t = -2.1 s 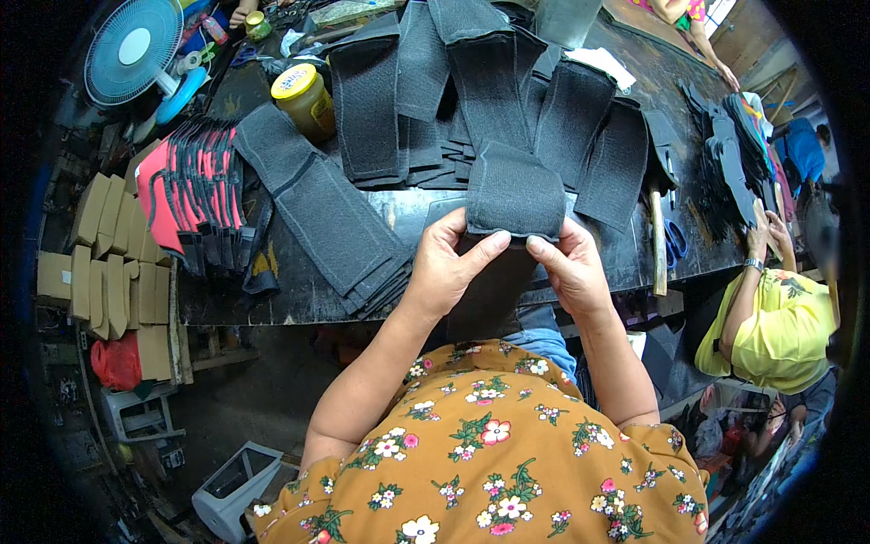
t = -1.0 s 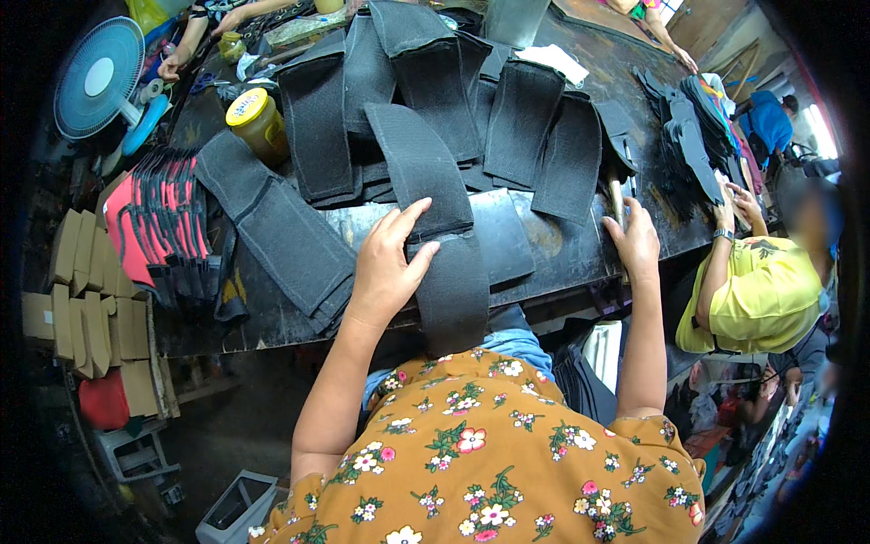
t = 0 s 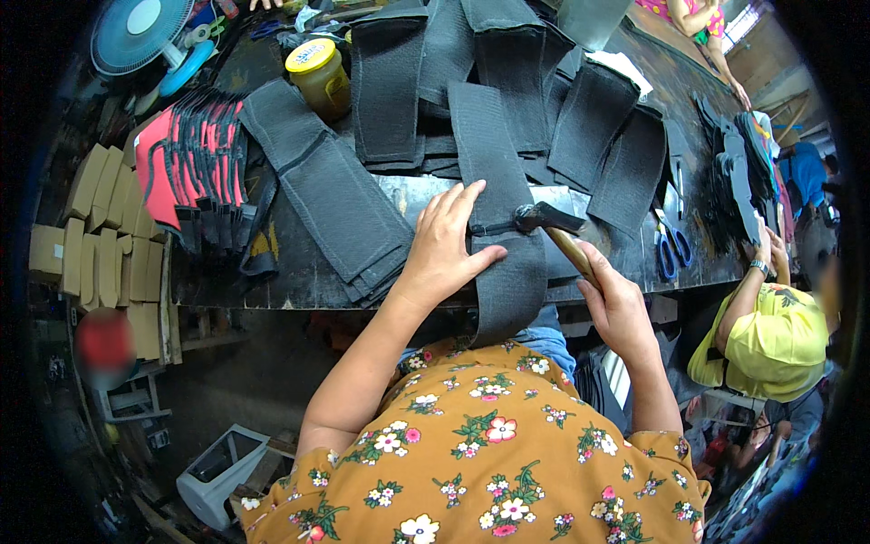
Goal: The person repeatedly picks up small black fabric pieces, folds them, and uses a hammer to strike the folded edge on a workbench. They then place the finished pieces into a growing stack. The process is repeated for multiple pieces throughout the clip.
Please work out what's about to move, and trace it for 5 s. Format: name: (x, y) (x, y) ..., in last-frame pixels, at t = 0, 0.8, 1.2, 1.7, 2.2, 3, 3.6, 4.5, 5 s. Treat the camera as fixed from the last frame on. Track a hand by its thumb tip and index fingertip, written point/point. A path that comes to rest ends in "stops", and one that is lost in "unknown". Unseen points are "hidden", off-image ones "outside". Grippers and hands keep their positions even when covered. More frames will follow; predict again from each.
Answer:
wooden-handled hammer: (564, 242) (526, 242) (569, 245) (615, 265) (621, 241) (660, 255) stops
black seamed fabric strip: (500, 226) (501, 221) (499, 228) (415, 173) (305, 148) stops
black seamed fabric strip: (631, 166) (631, 166) (631, 166) (631, 166) (631, 166) (631, 166) (689, 116) (564, 244) (545, 243)
left hand: (498, 253)/(478, 184) (501, 257)/(473, 179) (499, 258)/(471, 181) (401, 180)/(327, 120) (299, 161)/(273, 128) (325, 174)/(294, 145) (464, 251)/(459, 211) (557, 256)/(559, 226) (527, 244)/(511, 175)
right hand: (582, 286)/(583, 240) (549, 290)/(541, 238) (582, 291)/(581, 243) (627, 282)/(633, 260) (625, 264)/(633, 241) (688, 146)/(681, 134) (709, 125)/(698, 116) (560, 254)/(560, 226) (555, 243)/(542, 236)

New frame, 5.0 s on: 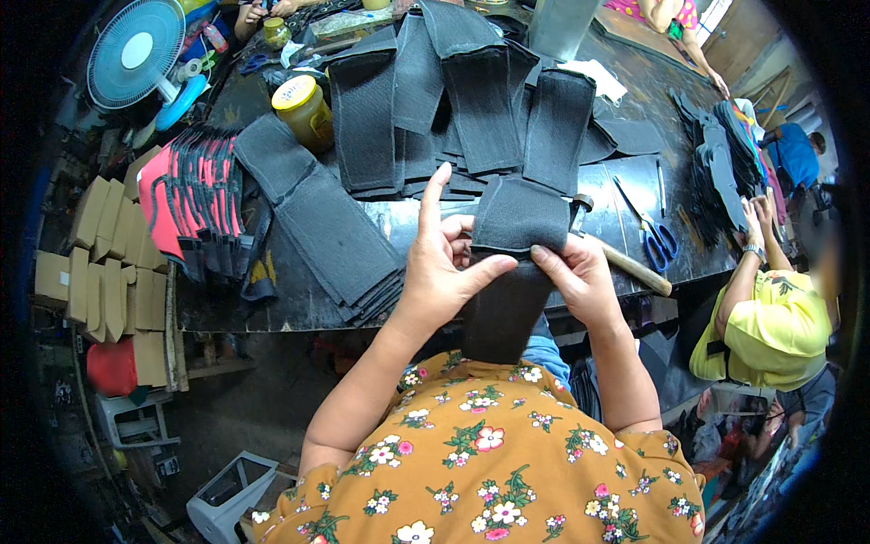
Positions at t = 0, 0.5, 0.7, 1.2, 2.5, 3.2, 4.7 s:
wooden-handled hammer: (616, 257) (600, 258) (599, 258) (546, 261) (574, 265) (603, 230) (617, 250)
black seamed fabric strip: (517, 253) (494, 249) (494, 248) (496, 253) (495, 255) (304, 183) (300, 185)
black seamed fabric strip: (559, 128) (559, 128) (559, 128) (559, 128) (559, 128) (559, 128) (551, 214)
left hand: (501, 255)/(482, 192) (481, 259)/(485, 217) (480, 257)/(478, 206) (489, 271)/(480, 210) (488, 272)/(477, 206) (278, 182)/(260, 160) (535, 245)/(534, 203)
right hand: (530, 253)/(518, 247) (621, 273)/(630, 261) (611, 277)/(622, 260) (565, 293)/(564, 257) (579, 299)/(580, 261) (615, 251)/(616, 221) (574, 253)/(551, 208)

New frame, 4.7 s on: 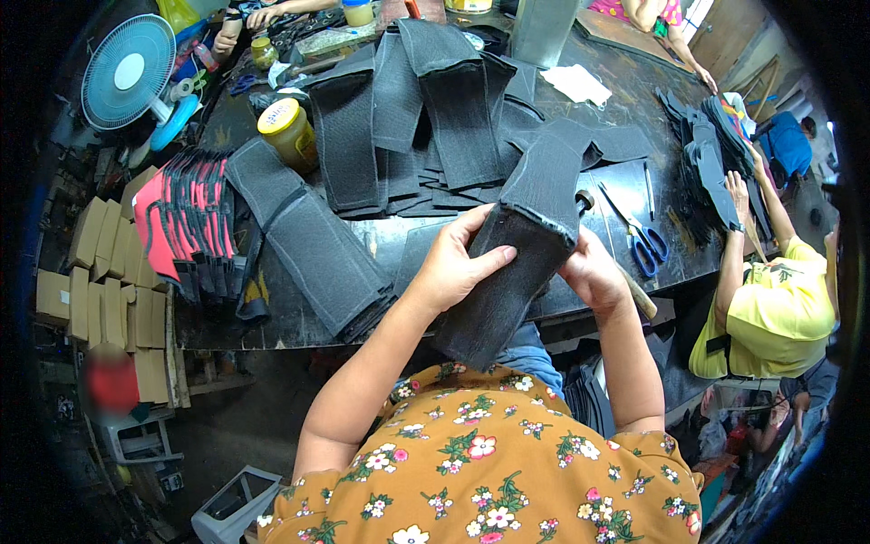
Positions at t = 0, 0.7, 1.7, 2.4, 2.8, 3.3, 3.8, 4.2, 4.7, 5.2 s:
wooden-handled hammer: (628, 283) (628, 283) (628, 283) (628, 283) (628, 283) (628, 283) (628, 283) (609, 234) (510, 279) (500, 286)
black seamed fabric strip: (534, 224) (530, 258) (521, 264) (531, 269) (530, 261) (511, 260) (492, 247) (484, 260) stops
left hand: (516, 258)/(515, 216) (525, 269)/(528, 246) (513, 273)/(515, 252) (521, 279)/(524, 256) (498, 253)/(509, 253) (490, 248)/(487, 220) (472, 250)/(482, 206) (477, 276)/(463, 216) (473, 295)/(455, 222) (475, 296)/(452, 219)
right hand: (555, 264)/(533, 219) (536, 271)/(536, 234) (543, 274)/(531, 260) (534, 280)/(527, 256) (536, 274)/(531, 247) (531, 263)/(516, 253) (563, 271)/(574, 234) (608, 267)/(610, 252) (533, 310)/(528, 271) (529, 314)/(519, 272)

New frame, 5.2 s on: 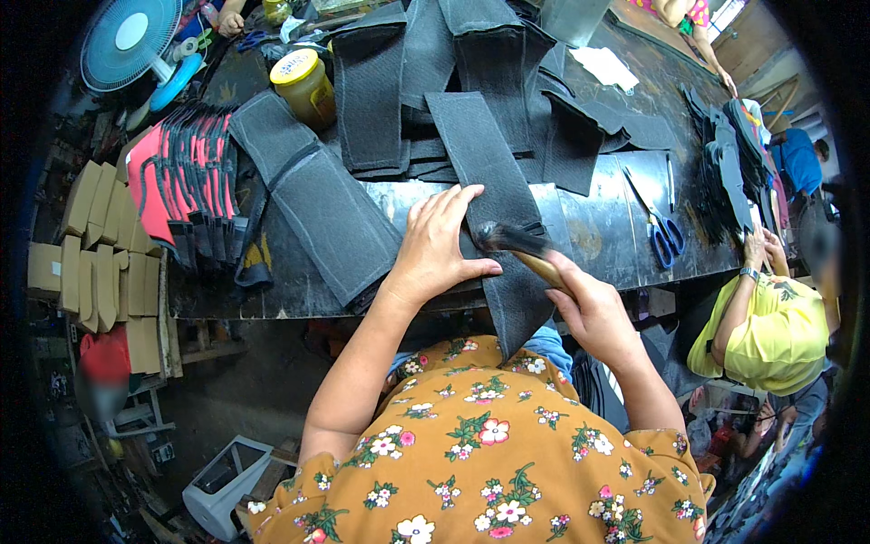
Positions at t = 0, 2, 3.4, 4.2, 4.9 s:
wooden-handled hammer: (538, 264) (638, 230) stops
black seamed fabric strip: (506, 234) (298, 163) stops
black seamed fabric strip: (572, 141) (572, 141) (544, 216) (554, 257) (546, 256)
left hand: (495, 272)/(477, 188) (319, 174)/(298, 141) (538, 216)/(530, 175) (551, 264)/(550, 242) (516, 257)/(529, 234)
right hand: (553, 295)/(547, 250) (480, 346)/(479, 320) (586, 245)/(566, 197) (562, 267)/(555, 234) (572, 263)/(559, 256)

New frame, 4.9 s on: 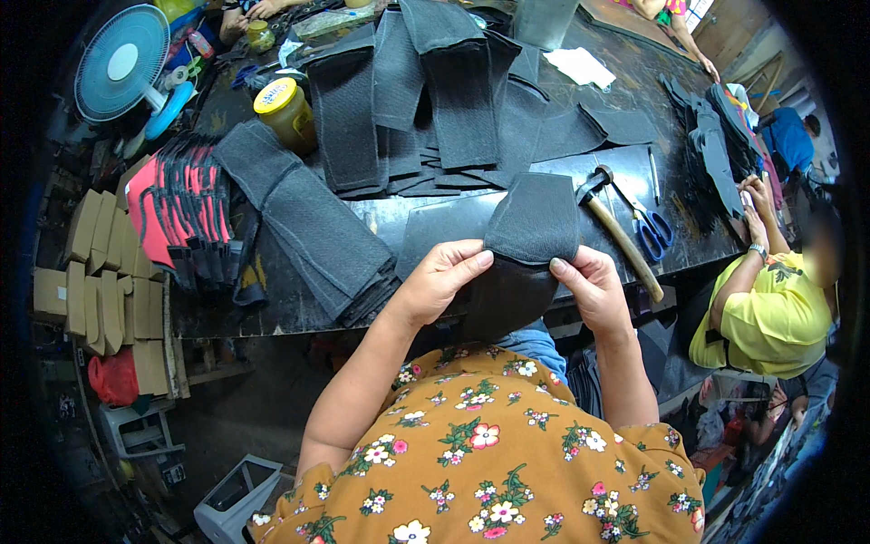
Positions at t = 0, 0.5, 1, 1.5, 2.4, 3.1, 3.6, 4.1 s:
wooden-handled hammer: (612, 228) (612, 228) (547, 242) (480, 252) (578, 212) (584, 217) stops
black seamed fabric strip: (525, 260) (473, 235) (473, 242) (465, 229) (260, 192) (276, 189) stops
black seamed fabric strip: (595, 128) (595, 128) (595, 128) (595, 128) (595, 128) (595, 128) (596, 130) (505, 210)
left hand: (493, 263)/(506, 240) (476, 245)/(468, 195) (477, 267)/(448, 199) (476, 277)/(439, 192) (306, 192)/(233, 152) (336, 204)/(303, 165) (342, 198)/(305, 166) (495, 229)/(491, 198)
right hand: (551, 265)/(537, 259) (607, 241)/(616, 217) (565, 274)/(565, 234) (520, 279)/(511, 232) (612, 236)/(609, 202) (601, 158)/(611, 165) (631, 126)/(635, 116) (528, 227)/(514, 193)

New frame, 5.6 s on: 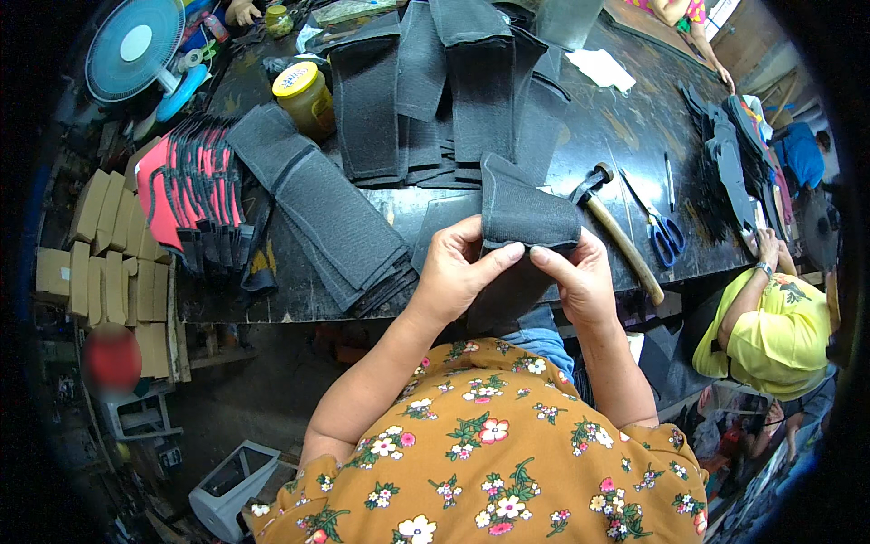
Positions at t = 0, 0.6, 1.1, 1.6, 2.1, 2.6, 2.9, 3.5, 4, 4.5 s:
wooden-handled hammer: (612, 227) (612, 227) (619, 222) (529, 240) (519, 246) (580, 235) (616, 215) (616, 203) (616, 176) (616, 176)
black seamed fabric strip: (526, 245) (506, 230) (500, 233) (494, 231) (496, 233) (495, 234) (401, 181) (296, 173) stops
black seamed fabric strip: (542, 120) (542, 120) (542, 120) (542, 120) (542, 120) (542, 120) (542, 120) (542, 120) (543, 121) (537, 201)
left hand: (514, 250)/(520, 238) (493, 237)/(493, 193) (494, 266)/(478, 189) (495, 268)/(470, 185) (494, 267)/(465, 182) (495, 267)/(465, 183) (402, 184)/(342, 123) (331, 181)/(300, 138) (347, 202)/(312, 162) (529, 224)/(530, 203)
right hand: (536, 254)/(532, 229) (591, 237)/(598, 211) (611, 268)/(615, 236) (554, 280)/(549, 231) (544, 283)/(535, 235) (594, 280)/(592, 237) (628, 249)/(629, 213) (625, 230)/(631, 203) (559, 102)/(573, 110) (557, 236)/(554, 196)

